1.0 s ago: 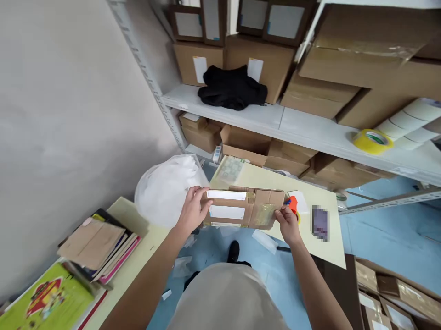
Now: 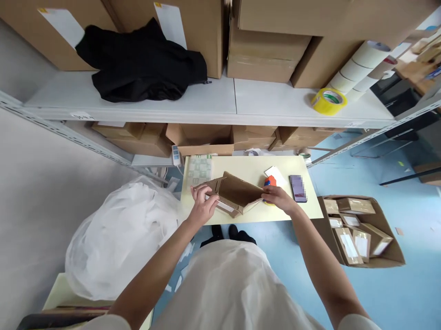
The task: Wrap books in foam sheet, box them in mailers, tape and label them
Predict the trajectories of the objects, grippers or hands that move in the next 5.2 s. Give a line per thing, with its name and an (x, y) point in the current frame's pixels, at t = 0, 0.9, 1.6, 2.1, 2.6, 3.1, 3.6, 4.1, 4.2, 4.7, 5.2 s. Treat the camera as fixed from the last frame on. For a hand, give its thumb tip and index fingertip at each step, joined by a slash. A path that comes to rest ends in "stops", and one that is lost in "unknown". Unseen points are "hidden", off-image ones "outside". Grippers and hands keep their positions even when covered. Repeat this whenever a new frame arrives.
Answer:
small cardboard box with white labels: (236, 194) (241, 190) (249, 195) (244, 197) (244, 193) (244, 196) (245, 200) (248, 195) (249, 195) (247, 192) (239, 197)
orange and blue tape dispenser: (270, 184) (270, 184) (270, 184) (270, 184) (270, 184) (270, 184) (270, 184) (274, 188) (271, 187) (280, 178) (254, 186)
left hand: (215, 200)/(218, 202) (213, 192)/(212, 190) (229, 196)/(225, 197) (226, 222)/(221, 193) (222, 205)/(221, 193) (224, 200)/(213, 182) (224, 202)/(226, 191) (238, 211)/(239, 193) stops
right hand: (260, 194)/(260, 191) (257, 180)/(256, 167) (262, 194)/(262, 185) (264, 197)/(261, 184) (263, 207)/(256, 198) (260, 198)/(263, 177) (260, 201)/(258, 194) (266, 197)/(268, 195) (261, 197)/(264, 195) (290, 185)/(287, 186) (260, 178)/(269, 186)

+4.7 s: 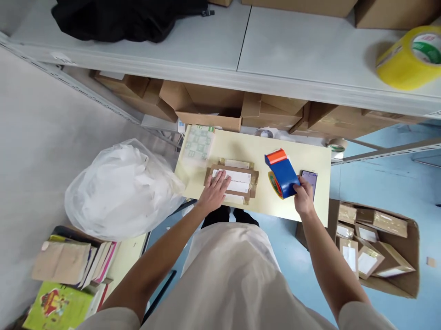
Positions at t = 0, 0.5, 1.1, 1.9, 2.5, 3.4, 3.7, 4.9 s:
small cardboard box with white labels: (232, 182) (220, 185) (202, 191) (202, 191) (202, 191) (215, 181) (223, 177) (239, 166)
orange and blue tape dispenser: (282, 173) (237, 176) (239, 179) (235, 181) (250, 183) (251, 182) (247, 181) (272, 187)
left hand: (224, 195)/(230, 177) (222, 197)/(230, 180) (220, 167)/(227, 172) (217, 171)/(218, 176) (206, 174)/(208, 179) (227, 201)/(226, 167) (231, 193)/(233, 162) (244, 194)/(248, 166)
right hand: (293, 185)/(289, 184) (252, 169)/(262, 180) (253, 172)/(262, 182) (245, 175)/(255, 185) (257, 178)/(265, 185) (257, 176)/(266, 185) (251, 176)/(261, 185) (278, 182)/(285, 190)

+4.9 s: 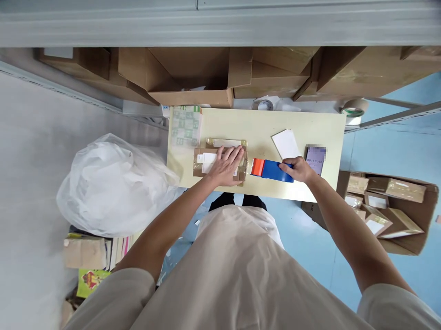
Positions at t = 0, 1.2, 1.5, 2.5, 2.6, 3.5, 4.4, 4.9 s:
small cardboard box with white labels: (219, 162) (219, 171) (219, 170) (225, 167) (225, 167) (232, 170) (231, 161) (232, 151)
orange and blue tape dispenser: (272, 171) (278, 172) (276, 175) (278, 179) stops
left hand: (241, 181)/(243, 150) (231, 177)/(221, 150) (197, 169)/(189, 155) unknown
right hand: (278, 165)/(287, 173) (272, 183)/(274, 177) (266, 185)/(275, 169) unknown

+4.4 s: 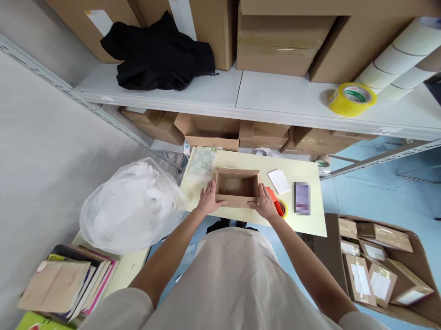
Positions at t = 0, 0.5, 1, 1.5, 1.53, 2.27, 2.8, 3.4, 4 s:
foam-wrapped green patterned books: (202, 162) (202, 162) (202, 162) (202, 161) (202, 161) (181, 159) (207, 182) (245, 173) (238, 178)
left hand: (225, 201)/(214, 180) (224, 195)/(215, 175) (205, 176)/(205, 172) (202, 171)/(193, 167) (202, 172)/(193, 167) (175, 162)/(174, 159) (197, 180)/(203, 170) (221, 173)/(225, 164) unknown
right hand: (249, 201)/(259, 184) (249, 197)/(258, 182) (252, 195)/(260, 185) (250, 205)/(252, 195) (250, 206)/(252, 196) (240, 193)/(240, 184) (229, 185)/(244, 162) (263, 182)/(269, 171) (250, 185)/(256, 176)

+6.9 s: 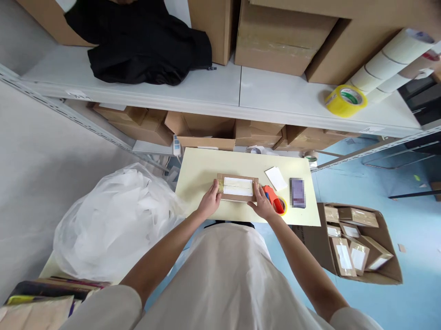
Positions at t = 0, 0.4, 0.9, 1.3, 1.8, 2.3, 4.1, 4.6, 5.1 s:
orange and blue tape dispenser: (274, 200) (274, 200) (274, 198) (280, 179) (252, 174) (252, 174) (253, 177) (253, 177) (275, 180)
left hand: (220, 193)/(218, 178) (233, 191)/(233, 173) (238, 194)/(234, 174) (237, 194)/(235, 176) (240, 194)/(237, 176) (237, 166)/(239, 170) unknown
right hand: (250, 201)/(255, 181) (252, 194)/(255, 175) (266, 211)/(269, 204) (287, 181)/(289, 191) (256, 169)/(264, 178) (257, 170)/(264, 178) (254, 173)/(268, 179) (253, 173)/(266, 178) (277, 177)/(290, 181)

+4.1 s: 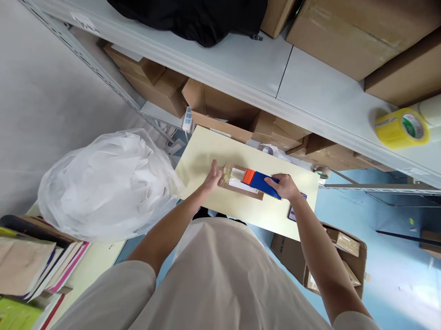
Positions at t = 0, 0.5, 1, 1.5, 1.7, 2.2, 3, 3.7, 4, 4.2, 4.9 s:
small cardboard box with white labels: hidden (243, 182) (243, 180) (230, 176) (232, 176) (232, 178) (235, 178) (231, 178) (232, 188) (233, 185) (236, 178)
orange and blue tape dispenser: (262, 183) (262, 183) (281, 191) (268, 192) (270, 192) (269, 194) (276, 204) (275, 212) stops
right hand: (265, 179)/(277, 189) (264, 179)/(276, 188) (285, 189)/(297, 196) (269, 189)/(277, 196) (270, 190)/(277, 197) (268, 190)/(272, 191) (275, 208)/(275, 209) (242, 202)/(255, 184) (251, 189)/(248, 188) (253, 183)/(249, 187) (265, 217)/(273, 215)

